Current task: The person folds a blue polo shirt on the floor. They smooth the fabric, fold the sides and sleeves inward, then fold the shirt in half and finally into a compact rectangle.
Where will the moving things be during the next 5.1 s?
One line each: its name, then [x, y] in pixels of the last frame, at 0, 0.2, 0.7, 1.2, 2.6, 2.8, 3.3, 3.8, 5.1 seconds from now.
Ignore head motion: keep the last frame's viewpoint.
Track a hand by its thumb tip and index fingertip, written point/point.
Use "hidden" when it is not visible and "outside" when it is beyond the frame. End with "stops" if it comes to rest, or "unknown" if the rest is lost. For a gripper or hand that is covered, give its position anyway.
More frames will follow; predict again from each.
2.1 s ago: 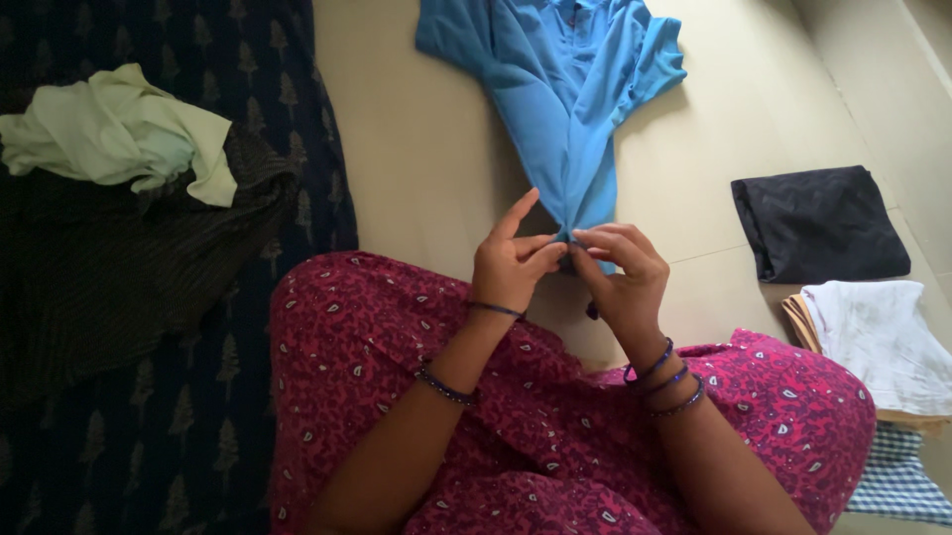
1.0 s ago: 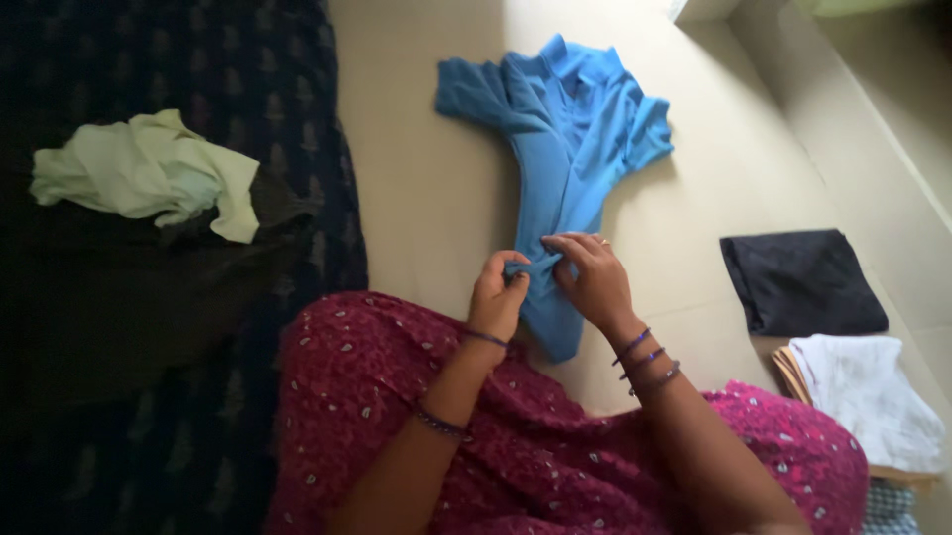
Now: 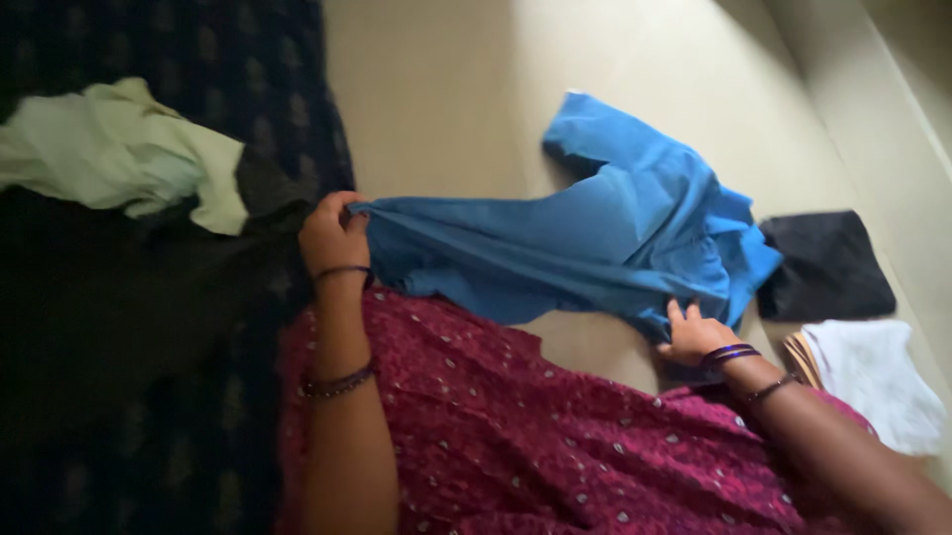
blue polo shirt: [588, 245] [598, 262] [597, 263] [599, 255] [636, 181] [780, 160] [721, 229] [785, 78] [572, 238]
left hand: [360, 213]/[355, 199] [363, 217]/[360, 207] [344, 227]/[347, 220] [346, 246]/[347, 240] [353, 162]/[347, 143] [371, 154]/[369, 125] [427, 130]/[417, 113] [452, 71]/[446, 53] [403, 219]/[403, 218]
right hand: [659, 341]/[670, 293] [709, 332]/[692, 312] [793, 310]/[776, 294] [749, 155]/[735, 147] [840, 135]/[845, 115] outside outside outside [605, 260]/[605, 255]

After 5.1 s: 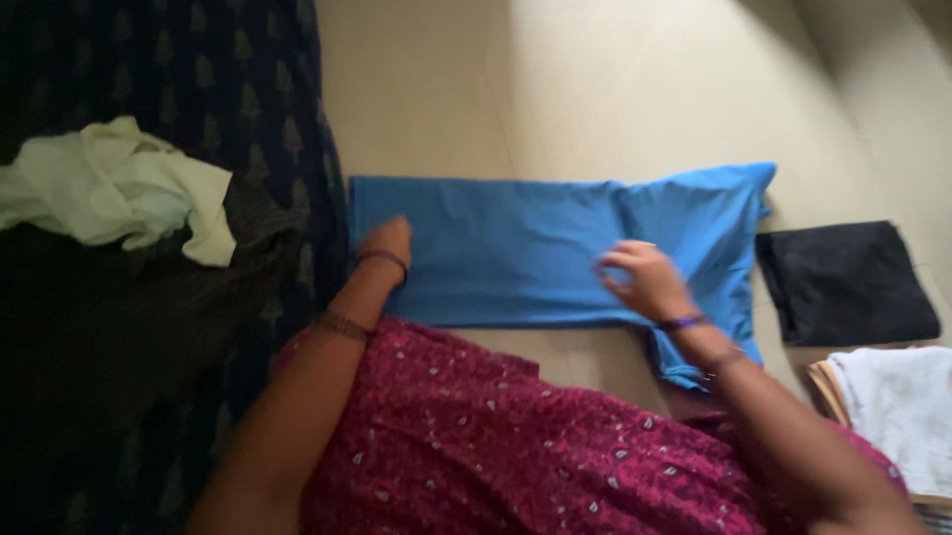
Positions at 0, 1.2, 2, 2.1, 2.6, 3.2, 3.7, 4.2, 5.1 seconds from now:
blue polo shirt: [565, 253] [571, 221] [573, 204] [571, 205] [576, 217] [576, 219] [573, 204] [561, 212] [578, 222]
left hand: [399, 232]/[401, 231] [426, 168]/[405, 129] [394, 223]/[376, 167] [387, 226]/[359, 170] [487, 229]/[495, 192] [403, 202]/[393, 161] [406, 203]/[395, 162] [408, 200]/[397, 160] [415, 202]/[400, 158]
right hand: [599, 276]/[599, 270] [686, 191]/[714, 165] [688, 184]/[717, 158] [688, 183]/[717, 157] [689, 186]/[719, 160] [673, 182]/[717, 161] [437, 208]/[463, 169] [562, 201]/[604, 186] [656, 213]/[692, 204]

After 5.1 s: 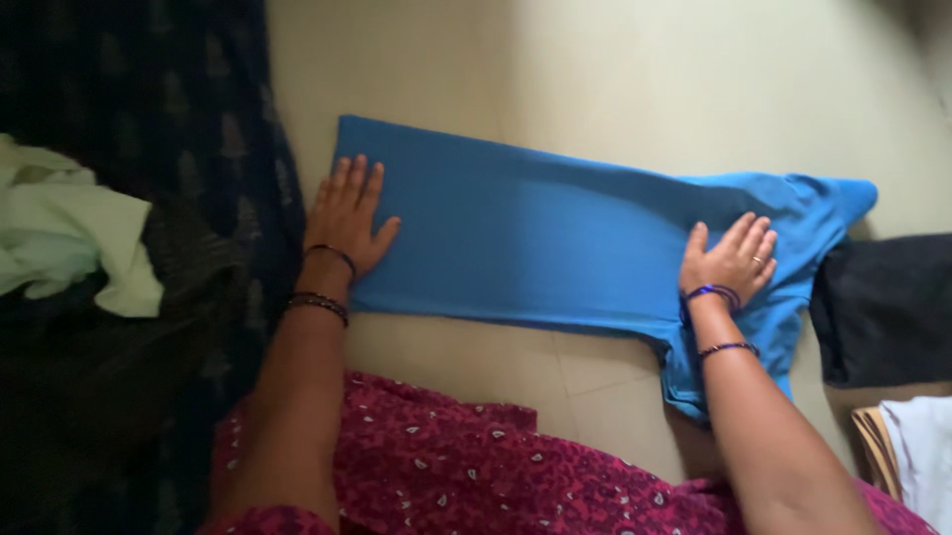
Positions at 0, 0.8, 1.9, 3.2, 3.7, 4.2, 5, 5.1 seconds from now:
blue polo shirt: [602, 250] [608, 244] [599, 244] [581, 239] [599, 235] [605, 232] [607, 239] [614, 237]
left hand: [396, 219]/[375, 162] [404, 221]/[373, 158] [402, 224]/[371, 161] [411, 222]/[378, 162] [415, 216]/[381, 158] [414, 214]/[379, 157] [424, 314]/[426, 248] [414, 322]/[420, 247]
right hand: [703, 227]/[751, 217] [433, 192]/[458, 138] [641, 228]/[665, 179] [697, 261]/[758, 253] [772, 412]/[763, 402] [729, 369]/[731, 372] [730, 398]/[739, 362] [730, 428]/[743, 370]

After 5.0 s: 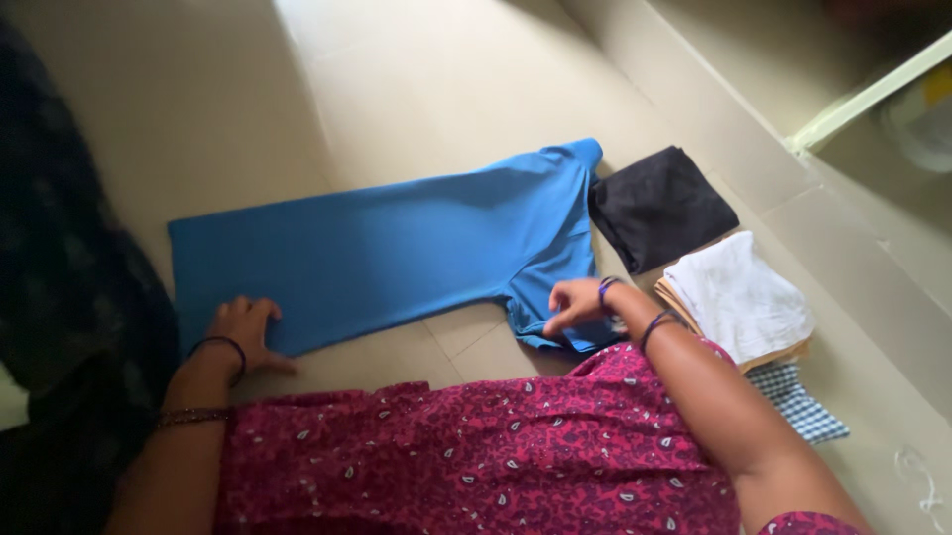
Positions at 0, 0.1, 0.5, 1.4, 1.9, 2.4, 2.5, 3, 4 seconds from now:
blue polo shirt: [416, 250] [419, 245] [418, 253] [405, 247] [514, 257] [515, 294] [516, 296] [484, 310] [459, 278]
left hand: [286, 372]/[270, 315] [279, 383]/[264, 317] [235, 362]/[241, 343] [226, 356]/[213, 347] [233, 305]/[230, 292] [211, 299]/[216, 296] [221, 296]/[223, 300] [241, 333]/[233, 333] [191, 284]/[177, 286]
right hand: [555, 330]/[556, 304] [561, 350]/[558, 307] [576, 355]/[563, 312] [594, 223]/[573, 225] [735, 208]/[701, 196] [775, 228]/[743, 194] [757, 226]/[724, 191] [635, 171]/[654, 162] [483, 238]/[506, 190]

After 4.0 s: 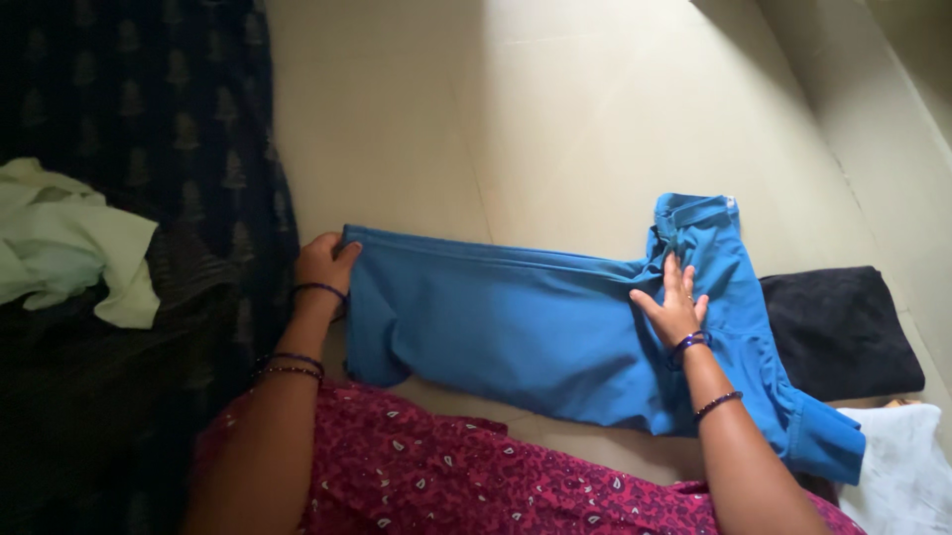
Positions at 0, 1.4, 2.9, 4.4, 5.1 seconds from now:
blue polo shirt: [595, 330] [579, 286] [602, 274] [589, 298] [591, 302]
left hand: [358, 243]/[345, 240] [365, 211]/[347, 199] [412, 323]/[375, 313] [352, 288]/[349, 286] [409, 272]/[407, 253]
right hand: [630, 295]/[673, 254] [635, 250]/[670, 219] [491, 269]/[505, 232] [704, 381]/[705, 370] [574, 355]/[568, 341]

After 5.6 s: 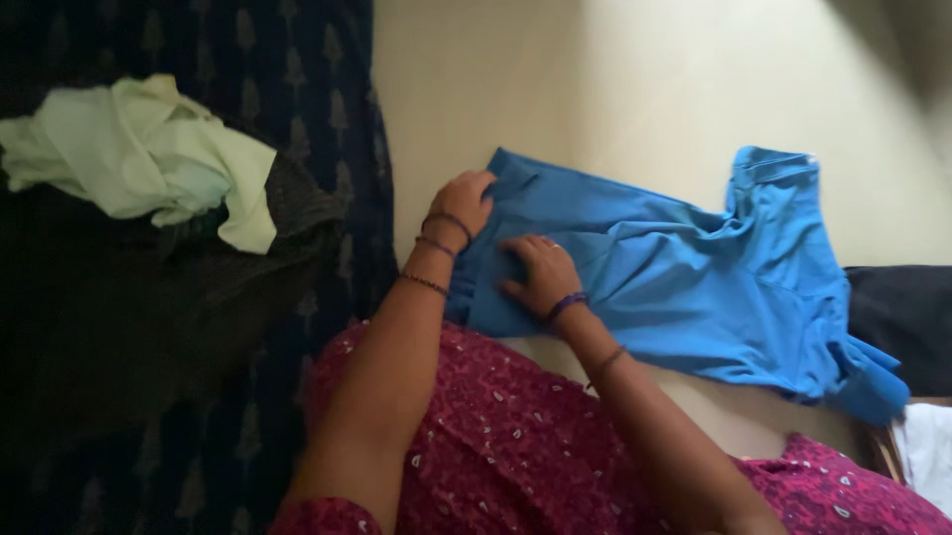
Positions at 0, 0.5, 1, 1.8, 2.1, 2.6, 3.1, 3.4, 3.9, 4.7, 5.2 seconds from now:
blue polo shirt: [669, 282] [658, 274] [653, 280] [663, 279] [684, 278] [684, 282] [683, 281] [640, 282] [626, 290] [629, 278] [813, 141]
left hand: [488, 197]/[491, 176] [460, 170]/[475, 162] [474, 152]/[474, 145] [509, 143]/[502, 111] [526, 166]/[533, 115] [534, 155]/[543, 143] [488, 160]/[484, 136] [443, 150]/[432, 134] [421, 164]/[411, 150] [426, 156]/[417, 144] [487, 76]/[486, 63]
right hand: [503, 284]/[503, 249] [496, 274]/[503, 253] [505, 260]/[506, 249] [522, 268]/[521, 238] [552, 210]/[549, 190] [555, 165]/[564, 155] [588, 220]/[599, 192] [757, 205]/[735, 182] [749, 197]/[748, 173] [805, 207]/[818, 187] outside

